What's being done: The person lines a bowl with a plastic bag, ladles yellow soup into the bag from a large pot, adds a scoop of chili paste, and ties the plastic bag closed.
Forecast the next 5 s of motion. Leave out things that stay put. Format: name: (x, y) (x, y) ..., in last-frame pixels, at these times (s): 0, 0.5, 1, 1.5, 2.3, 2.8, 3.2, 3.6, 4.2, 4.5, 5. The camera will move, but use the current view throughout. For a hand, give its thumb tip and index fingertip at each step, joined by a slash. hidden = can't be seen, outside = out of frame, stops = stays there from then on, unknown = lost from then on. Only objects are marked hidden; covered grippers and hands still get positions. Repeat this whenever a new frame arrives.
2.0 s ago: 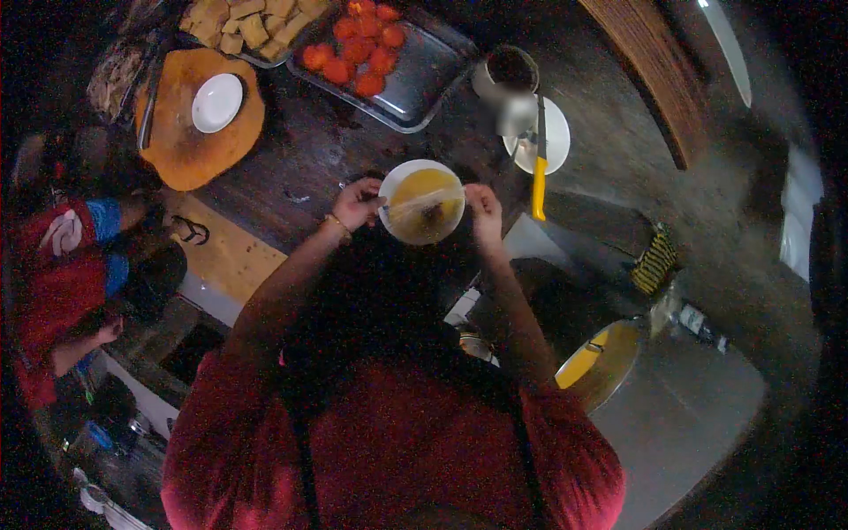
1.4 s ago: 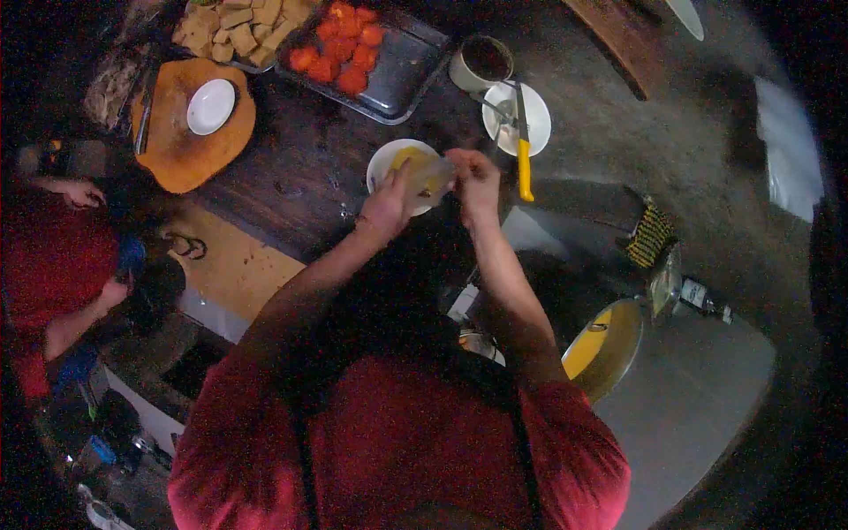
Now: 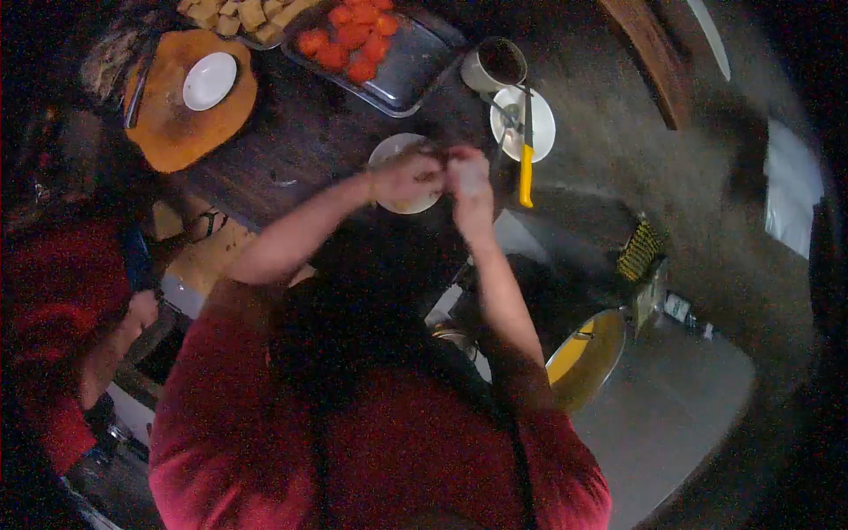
white bowl with blue flower pattern: (405, 174) (405, 174) (405, 174) (405, 174) (405, 174) (405, 174) (405, 174) (405, 174) (405, 174) (415, 181) (691, 247)
clear plastic bag of soup with chili paste: (435, 175) (424, 173) (403, 173) (402, 177) (402, 184) (416, 180) (409, 189) (330, 148) (290, 143) (290, 143) hidden
white bowl with pink flower pattern: hidden hidden hidden hidden (668, 4) (668, 4) (668, 4) (668, 4) (606, 256) (459, 265) (429, 241)
left hand: (438, 173)/(444, 159) (425, 189)/(432, 193) (402, 169)/(403, 164) (410, 154)/(421, 154) (409, 157)/(418, 159) (411, 143)/(427, 159) (389, 157)/(421, 170) (265, 124)/(316, 111) (358, 183)/(351, 167) (385, 183)/(385, 172) (673, 255)/(669, 203)
right hand: (451, 165)/(447, 155) (433, 160)/(435, 158) (412, 185)/(409, 200) (440, 173)/(440, 165) (431, 183)/(447, 178) (439, 174)/(452, 176) (421, 191)/(418, 160) (761, 118)/(745, 122) (631, 256)/(627, 239) (485, 266)/(485, 257) (700, 237)/(717, 234)

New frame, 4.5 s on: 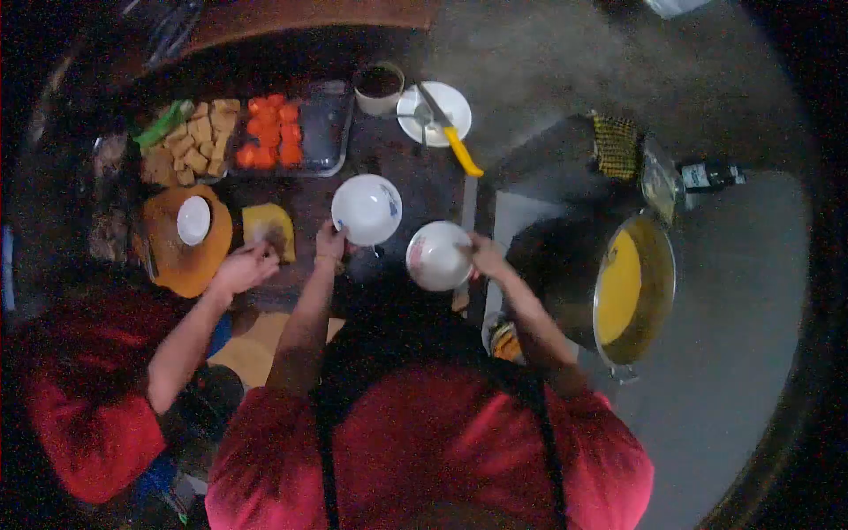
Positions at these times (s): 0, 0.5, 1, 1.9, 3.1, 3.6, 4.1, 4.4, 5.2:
white bowl with blue flower pattern: (366, 209) (418, 93) outside hidden hidden hidden hidden hidden hidden
white bowl with pink flower pattern: (440, 256) (407, 249) (407, 249) (407, 249) (407, 249) (407, 249) (407, 249) (407, 249) (446, 195)
clear plastic bag: hidden hidden hidden (445, 206) (390, 236) (400, 198) (390, 206) (369, 182) (450, 194)
left hand: (345, 224)/(342, 216) (352, 126)/(357, 98) outside (402, 152)/(409, 163) (372, 202)/(365, 209) (358, 160)/(354, 161) (357, 182)/(351, 173) (309, 184)/(317, 172) (443, 204)/(454, 161)
right hand: (459, 244)/(460, 237) (595, 78)/(606, 60) outside (470, 189)/(462, 182) (356, 221)/(365, 211) (377, 168)/(380, 171) (382, 184)/(395, 178) (412, 174)/(421, 169) (479, 215)/(492, 198)

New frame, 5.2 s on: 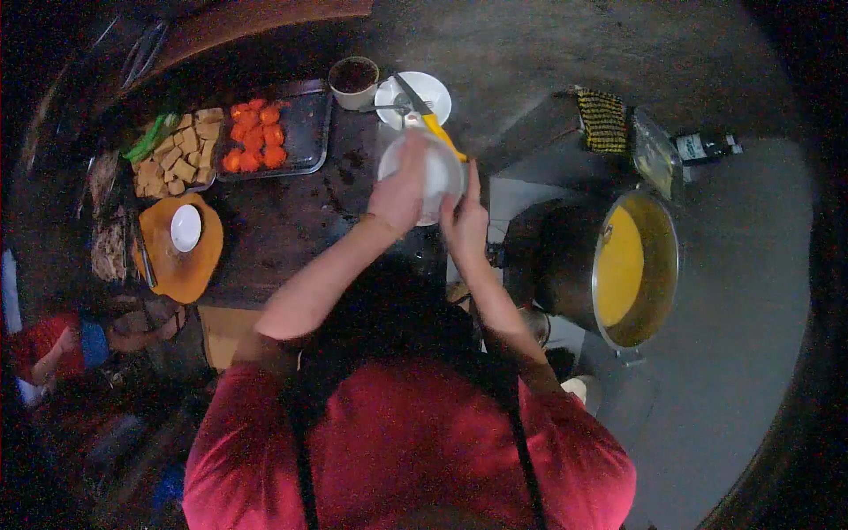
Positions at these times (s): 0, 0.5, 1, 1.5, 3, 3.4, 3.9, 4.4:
white bowl with pink flower pattern: (421, 179) (392, 166) (385, 140) (410, 151) (531, 176) (528, 184) (563, 168) (584, 175)
clear plastic bag: (419, 174) (385, 166) (377, 135) (400, 146) (549, 187) (545, 191) (576, 174) (597, 179)
long-handled metal ladle: (606, 236) (606, 236) (606, 236) (606, 236) (685, 346) (665, 276) (698, 344) (681, 291)
left hand: (413, 184)/(419, 139) (396, 204)/(391, 197) (366, 165)/(368, 152) (372, 145)/(388, 136) (557, 170)/(543, 166) (553, 156)/(546, 162) (583, 141)/(581, 154) (605, 148)/(599, 158)
right hand: (452, 193)/(466, 175) (414, 179)/(416, 175) (387, 155)/(393, 132) (369, 174)/(383, 150) (721, 390)/(708, 395) (700, 266)/(692, 269) (730, 392)/(718, 398) (711, 324)/(699, 329)

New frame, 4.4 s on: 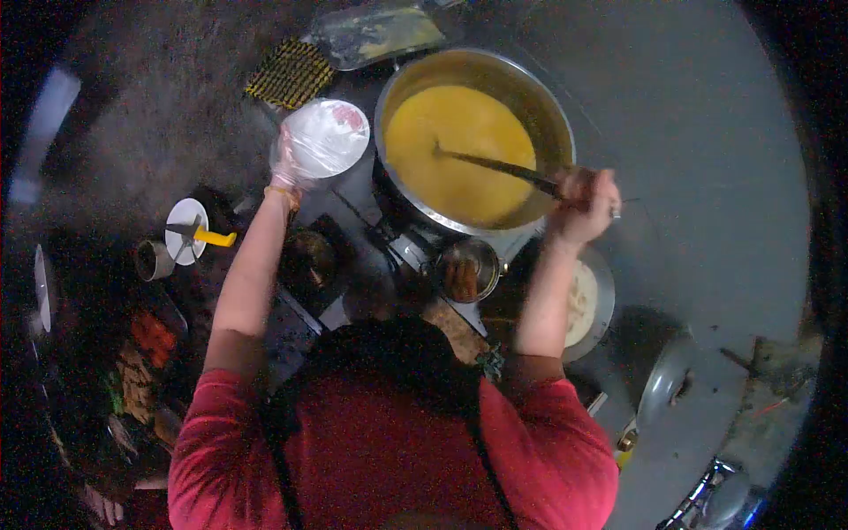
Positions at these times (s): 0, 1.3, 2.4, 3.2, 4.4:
white bowl with pink flower pattern: (326, 138) (417, 91) (436, 110) (388, 134) (215, 258)
clear plastic bag: (321, 142) (410, 97) (432, 111) (384, 136) (215, 261)
long-handled metal ladle: (510, 170) (558, 189) (657, 202) (580, 190) (390, 192)
left hand: (284, 119)/(310, 117) (369, 69)/(401, 73) (404, 82)/(419, 82) (353, 111)/(359, 114) (179, 265)/(191, 245)
right hand: (606, 177)/(589, 198) (651, 284)/(631, 276) (737, 431)/(717, 418) (724, 310)/(698, 320) (345, 218)/(371, 208)

